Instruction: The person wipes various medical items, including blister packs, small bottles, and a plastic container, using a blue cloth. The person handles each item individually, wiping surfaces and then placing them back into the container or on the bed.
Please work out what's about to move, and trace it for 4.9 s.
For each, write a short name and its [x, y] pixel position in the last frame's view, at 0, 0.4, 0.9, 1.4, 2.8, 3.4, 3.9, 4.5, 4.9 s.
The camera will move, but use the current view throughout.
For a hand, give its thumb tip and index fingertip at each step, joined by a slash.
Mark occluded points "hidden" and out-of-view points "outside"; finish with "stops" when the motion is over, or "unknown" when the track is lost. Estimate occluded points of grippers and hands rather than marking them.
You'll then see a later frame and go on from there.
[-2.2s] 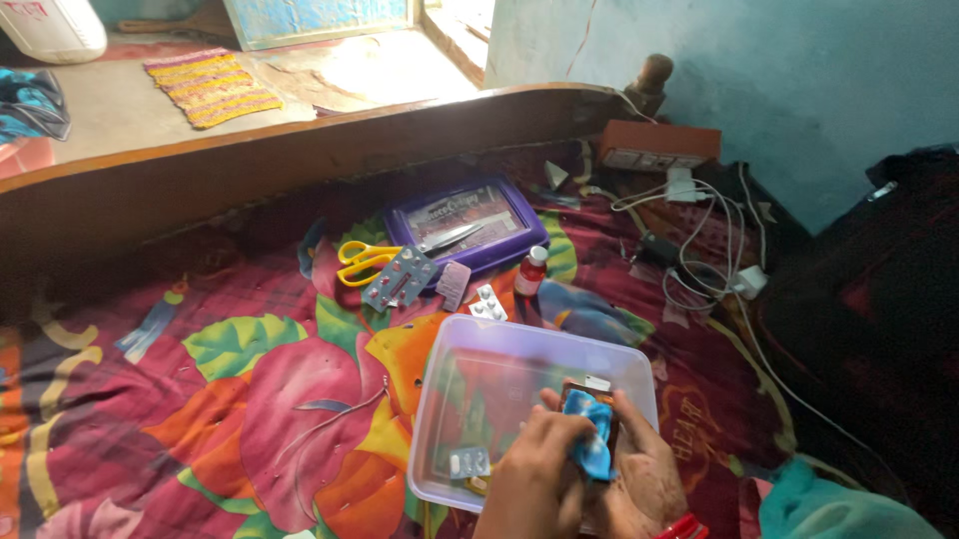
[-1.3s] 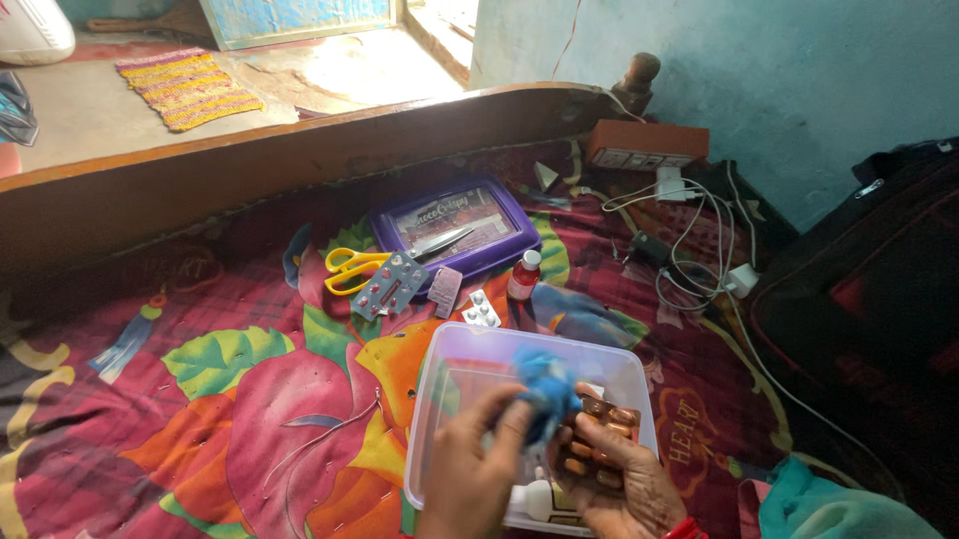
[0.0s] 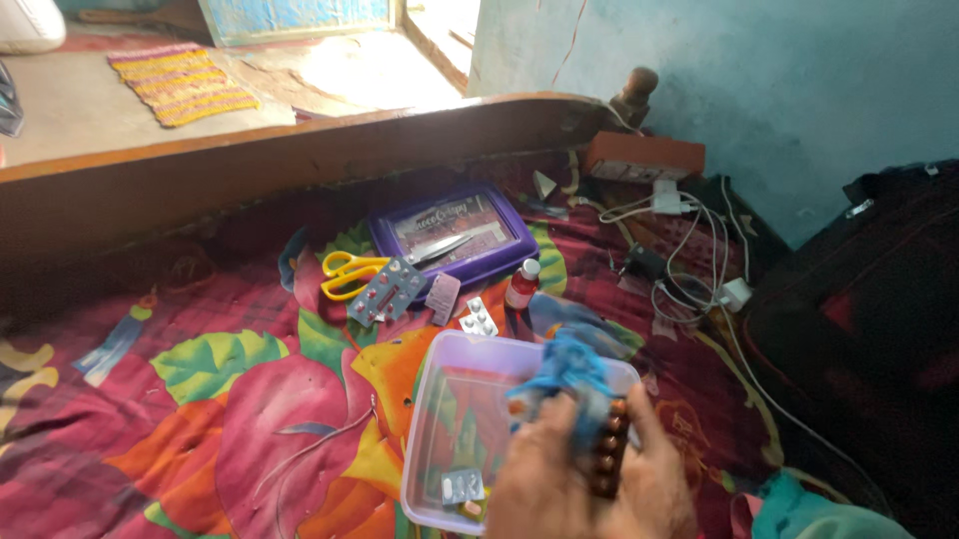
blue floral cloth: [566, 383] [572, 376] [569, 378] [586, 406] [587, 391] [587, 402] [584, 389] [582, 389] [554, 419]
brown capsule blister pack: [608, 446] [595, 453] [593, 464] [613, 495] [598, 480] [602, 479] [606, 479] [630, 460] [589, 483]
left hand: [592, 466]/[589, 426] [574, 465]/[581, 407] [562, 468]/[571, 402] [574, 507]/[590, 429] [570, 485]/[587, 414] [571, 488]/[587, 426] [571, 477]/[583, 409] [593, 492]/[581, 408] [550, 456]/[560, 423]
right hand: [635, 385]/[549, 394] [629, 385]/[550, 390] [624, 401]/[563, 396] [649, 424]/[587, 421] [622, 399]/[565, 389] [640, 429]/[588, 411] [630, 416]/[576, 403] [615, 431]/[591, 404] [609, 447]/[586, 446]

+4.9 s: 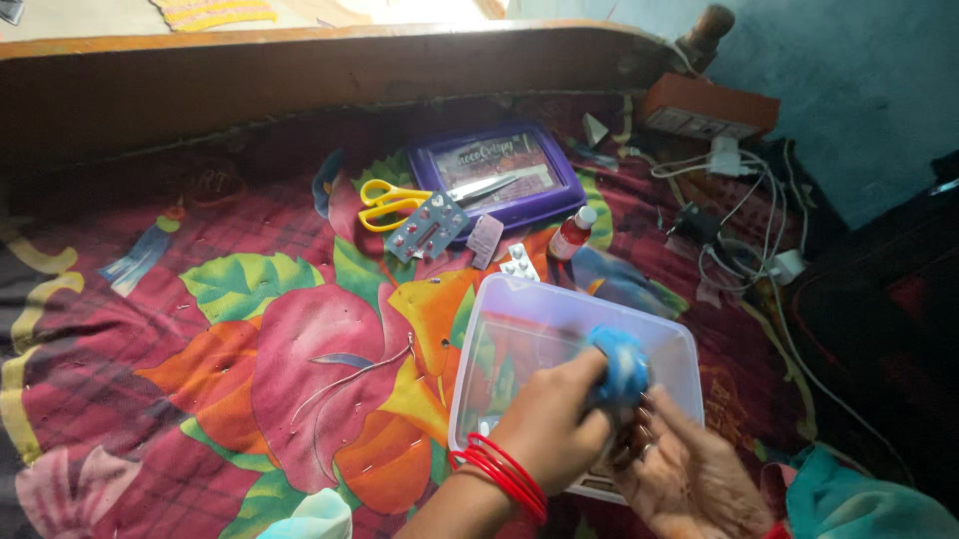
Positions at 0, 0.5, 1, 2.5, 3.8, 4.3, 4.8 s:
blue floral cloth: [617, 368] [665, 392] [672, 418] [657, 400] [622, 406] [597, 386] [594, 375]
brown capsule blister pack: [632, 434] hidden hidden [689, 392] [699, 408] [675, 407] [676, 389]
left hand: [612, 405]/[623, 373] [697, 471]/[722, 399] [698, 479]/[714, 440] [675, 465]/[685, 427] [660, 455]/[664, 423] [642, 437]/[644, 400] [612, 425]/[624, 377]
right hand: [657, 400]/[630, 398] [698, 374]/[627, 353] [742, 367]/[655, 348] [740, 363]/[653, 354] [775, 361]/[689, 344] [734, 355]/[657, 344] [716, 345]/[653, 326]

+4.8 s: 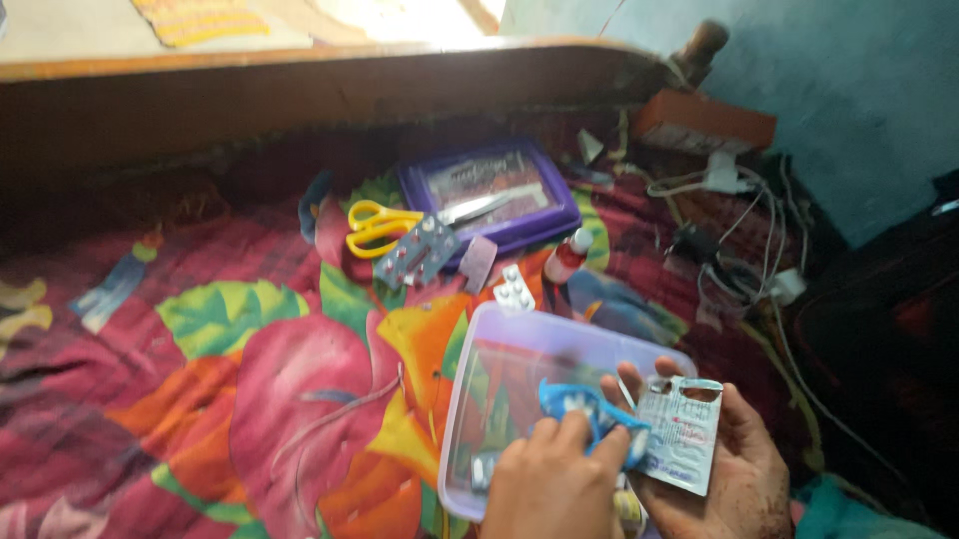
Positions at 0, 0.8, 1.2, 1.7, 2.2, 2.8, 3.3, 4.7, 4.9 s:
blue floral cloth: [590, 415] [492, 330] [505, 335] [597, 389] [580, 381] [593, 417] [587, 402] [569, 377] [571, 376]
brown capsule blister pack: [677, 434] [493, 282] stops
small silver blister pack: [575, 458] [575, 458] [587, 447] [600, 436] [617, 423] [635, 428] [651, 433] [624, 431] [601, 407]
left hand: [610, 471]/[622, 417] [467, 344]/[476, 301] [492, 361]/[506, 321] [622, 438]/[642, 391] [590, 435]/[594, 374] [618, 455]/[636, 407] [621, 458]/[631, 413] [580, 451]/[594, 379] [541, 419]/[563, 352]
right hand: [719, 383]/[652, 361] [581, 364]/[582, 347] [571, 467]/[578, 432] [641, 384]/[600, 377] [658, 395]/[596, 380] [649, 385]/[583, 364] [650, 393]/[587, 371] [643, 396]/[609, 379] [616, 414]/[605, 393]

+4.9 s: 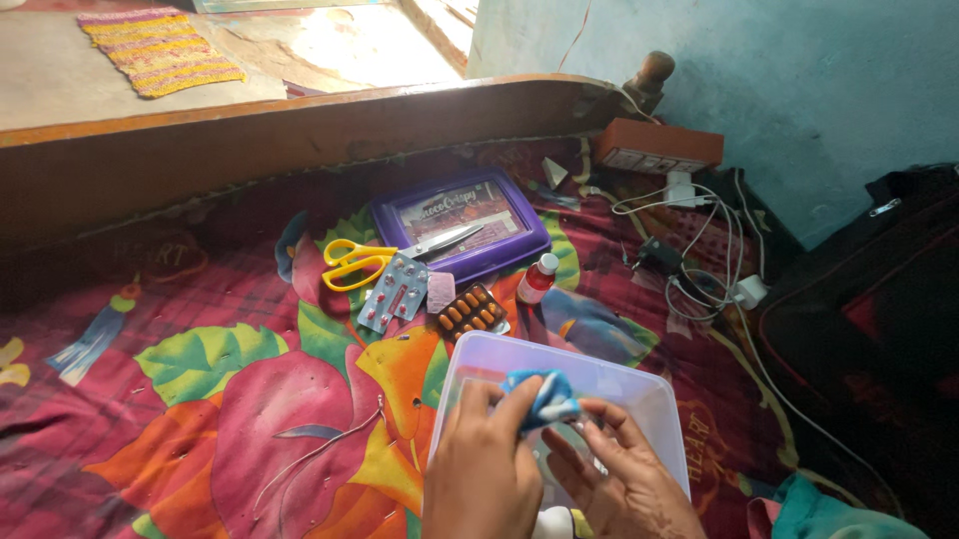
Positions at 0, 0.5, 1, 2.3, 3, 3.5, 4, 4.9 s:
blue floral cloth: [545, 398] [571, 409] [533, 395] [566, 421] [528, 396] [536, 403] [544, 393] [530, 412]
small silver blister pack: [578, 427] [579, 431] [579, 436] [604, 415] [571, 436] [576, 422] [588, 444] [461, 301]
left hand: [519, 442]/[537, 376] [548, 455]/[573, 399] [535, 456]/[555, 393] [578, 484]/[596, 439] [522, 459]/[543, 389] [520, 436]/[530, 387] [559, 450]/[573, 391] [505, 468]/[522, 428]
right hand: [595, 432]/[584, 412] [595, 443]/[586, 409] [597, 444]/[583, 416] [621, 431]/[607, 409] [592, 432]/[580, 416] [601, 421]/[578, 413] [606, 431]/[579, 421] [580, 404]/[583, 397]

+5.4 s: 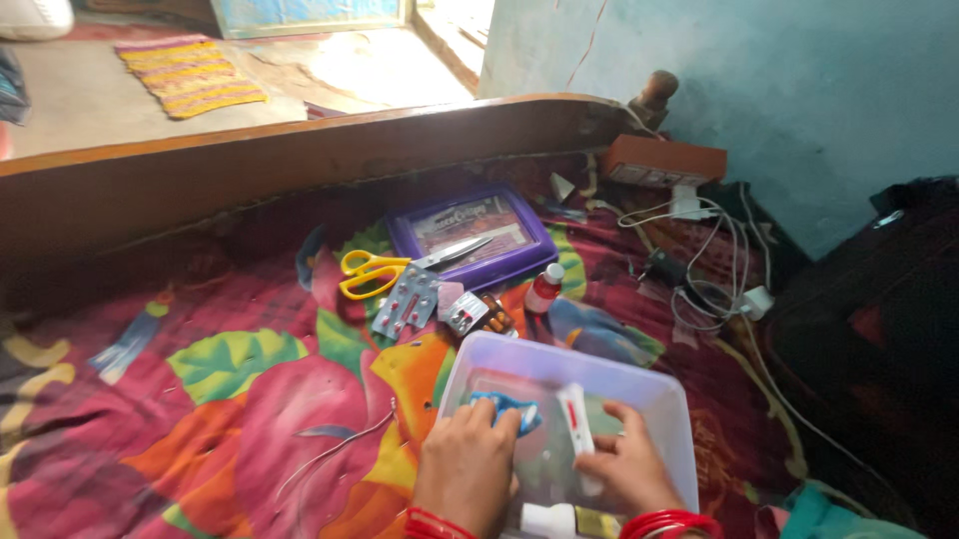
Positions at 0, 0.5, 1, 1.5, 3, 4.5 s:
blue floral cloth: [506, 412] [537, 397] [518, 383] [542, 408] [581, 432] [551, 451]
white and red ointment tube: [578, 431] [580, 446] [589, 447] [592, 479] [551, 414] [513, 419]
left hand: [498, 454]/[506, 428] [542, 465]/[562, 401] [527, 446]/[548, 391] [541, 460]/[555, 415] [583, 444]/[569, 430] [560, 438]/[553, 432]
right hand: [577, 452]/[604, 408] [581, 458]/[564, 416] [624, 482]/[591, 434] [604, 479]/[574, 461] [595, 450]/[596, 453] [599, 468]/[594, 458]

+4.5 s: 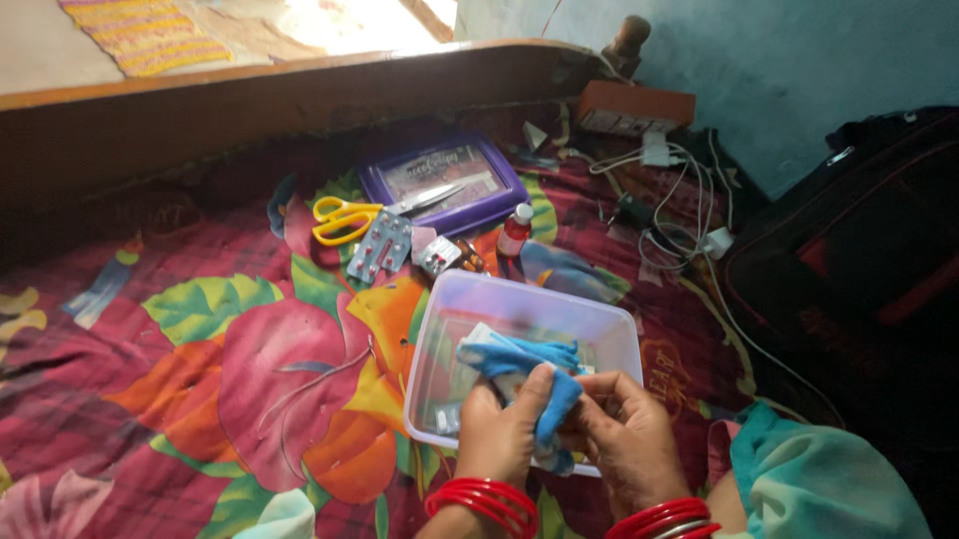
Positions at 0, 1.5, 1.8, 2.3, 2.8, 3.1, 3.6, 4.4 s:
blue floral cloth: [527, 374] [488, 334] [528, 354] [524, 344] [514, 334] [530, 351] [546, 346] [505, 333]
white and red ointment tube: [491, 344] [545, 363] [510, 321] [560, 385] [554, 379] [511, 318] [537, 300] [553, 393]
left hand: [536, 361]/[530, 359] [522, 336]/[515, 341] [558, 364]/[547, 360] [548, 346]/[537, 349] [533, 335]/[528, 346] [560, 349]/[550, 352] [567, 356]/[556, 352] [531, 330]/[525, 334]
right hand: [572, 388]/[569, 381] [585, 392]/[582, 390] [583, 394]/[581, 392] [576, 395]/[574, 392] [580, 390]/[579, 387] [583, 387]/[583, 386] [595, 373]/[582, 367] [573, 381]/[563, 390]

